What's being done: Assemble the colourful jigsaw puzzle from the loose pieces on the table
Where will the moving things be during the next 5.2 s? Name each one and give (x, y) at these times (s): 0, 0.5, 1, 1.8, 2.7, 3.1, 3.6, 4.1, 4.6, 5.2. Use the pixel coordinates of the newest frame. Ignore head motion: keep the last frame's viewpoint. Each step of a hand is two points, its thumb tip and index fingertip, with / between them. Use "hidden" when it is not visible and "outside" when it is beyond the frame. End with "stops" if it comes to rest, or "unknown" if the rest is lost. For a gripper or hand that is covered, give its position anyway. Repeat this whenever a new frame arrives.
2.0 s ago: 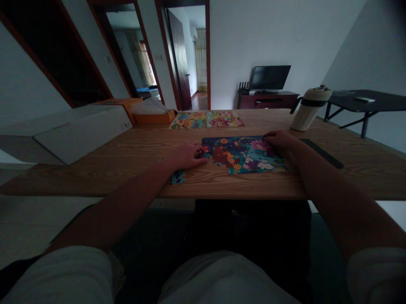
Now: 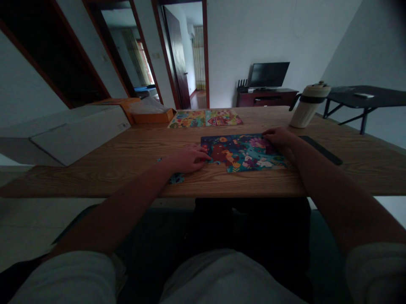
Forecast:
blue patterned puzzle piece: (159, 159) (159, 159) (165, 161) hidden (219, 169) stops
blue leaf-patterned corner puzzle piece: (176, 178) (176, 178) (176, 178) hidden hidden hidden hidden hidden hidden (176, 190)
left hand: (204, 163)/(211, 161) (175, 149)/(177, 143) (164, 166)/(168, 158) (215, 165)/(217, 166) (219, 174)/(222, 166) (219, 177)/(221, 164) (222, 176)/(227, 171) (224, 179)/(228, 173) (215, 174)/(221, 164) (179, 191)/(184, 186)

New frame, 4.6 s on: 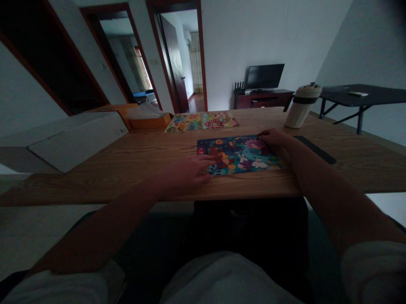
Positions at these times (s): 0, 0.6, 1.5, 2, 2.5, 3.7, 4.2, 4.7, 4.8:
dark blue jigsaw puzzle: (239, 155) (239, 155) (239, 155) (239, 155) (239, 154) hidden hidden (117, 151) (117, 151)
blue leaf-patterned corner puzzle piece: hidden (173, 194) (201, 172) (202, 172) (203, 169) hidden hidden hidden hidden
left hand: (211, 176)/(217, 166) (175, 195)/(181, 190) (206, 178)/(209, 176) (205, 176)/(209, 173) (212, 169)/(214, 168) unknown
right hand: (260, 138)/(257, 137) (260, 138)/(257, 138) (260, 138)/(257, 138) (261, 138)/(257, 138) (260, 138)/(257, 138) (257, 134)/(254, 133) (256, 135)/(253, 133) (246, 182)/(232, 176) (247, 235)/(232, 224)

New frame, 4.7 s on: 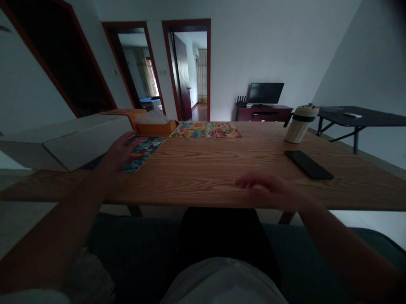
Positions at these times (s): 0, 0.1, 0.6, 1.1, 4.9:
pink and green farm jigsaw puzzle: (223, 130) (223, 130) (223, 130) (223, 130) (215, 161)
left hand: (137, 142)/(135, 137) (128, 169)/(144, 164) (202, 245)/(194, 228) (213, 235)/(215, 220) (190, 143)/(188, 144)
right hand: (248, 191)/(235, 185) (248, 246)/(233, 234) (247, 241)/(252, 225) (232, 230)/(230, 213) (246, 139)/(243, 142)

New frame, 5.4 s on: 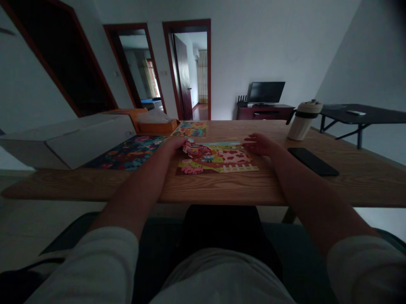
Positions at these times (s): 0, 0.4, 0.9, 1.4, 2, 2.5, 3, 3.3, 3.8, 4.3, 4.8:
bunch of red puzzle pieces: (195, 149) (195, 149) (196, 148) (205, 143) (211, 139) (214, 140) (214, 139) (214, 140) (216, 141) (242, 138) (223, 142)
left hand: (190, 139)/(191, 139) (195, 138)/(194, 139) (199, 148)/(196, 141) (209, 140)/(205, 132) (214, 135)/(210, 136) (217, 135)/(214, 136) (215, 133)/(210, 134) (216, 134)/(214, 135) (220, 141)/(217, 140) (202, 163)/(204, 153) (210, 156)/(211, 150)
right hand: (250, 138)/(246, 139) (249, 139)/(246, 139) (247, 140)/(246, 140) (236, 138)/(234, 138) (216, 148)/(216, 148) (216, 148)/(219, 148) (217, 139)/(221, 137) (217, 140)/(221, 137) (214, 150)/(211, 135) (241, 138)/(240, 135) (220, 147)/(221, 141)

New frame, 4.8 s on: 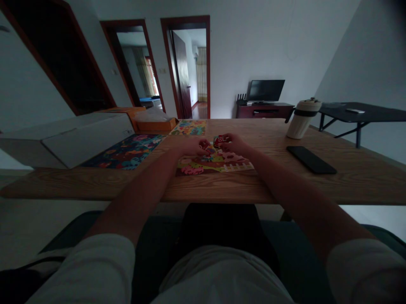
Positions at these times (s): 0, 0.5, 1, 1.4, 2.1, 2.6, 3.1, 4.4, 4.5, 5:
bunch of red puzzle pieces: (221, 141) (217, 140) (252, 144) hidden hidden hidden hidden hidden hidden hidden
green and pink spotted puzzle section: hidden hidden (231, 152) (231, 152) (231, 153) (231, 153) (230, 152) (222, 139) stops
left hand: (208, 155)/(209, 149) (218, 149)/(212, 137) (196, 146)/(195, 141) (205, 148)/(204, 143) (207, 161)/(210, 152) (207, 162)/(210, 153) (207, 162)/(210, 153) (221, 138)/(220, 138) stops
right hand: (218, 146)/(219, 140) (214, 142)/(216, 143) (253, 141)/(253, 144) (242, 135)/(242, 136) (240, 136)/(240, 137) (234, 140)/(232, 144) (232, 147)/(229, 148) (223, 136)/(222, 134) (224, 136)/(223, 133) (228, 133)/(225, 133)

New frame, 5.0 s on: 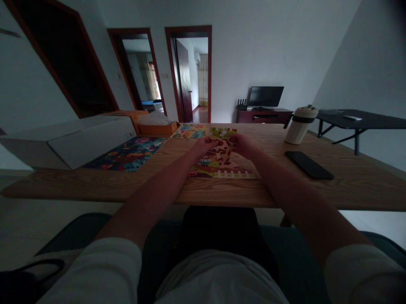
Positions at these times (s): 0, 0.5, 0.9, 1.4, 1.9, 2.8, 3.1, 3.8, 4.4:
green and pink spotted puzzle section: (223, 144) (218, 141) (218, 141) (218, 139) (216, 139) (217, 139) (216, 138) (222, 141) (223, 145)
right hand: (228, 137)/(226, 137) (222, 148)/(222, 146) (222, 148)/(220, 146) (221, 145)/(219, 143) (221, 144)/(219, 144) (213, 150)/(213, 150) (213, 150)/(212, 151) (218, 141)/(218, 144) (226, 129)/(230, 132)

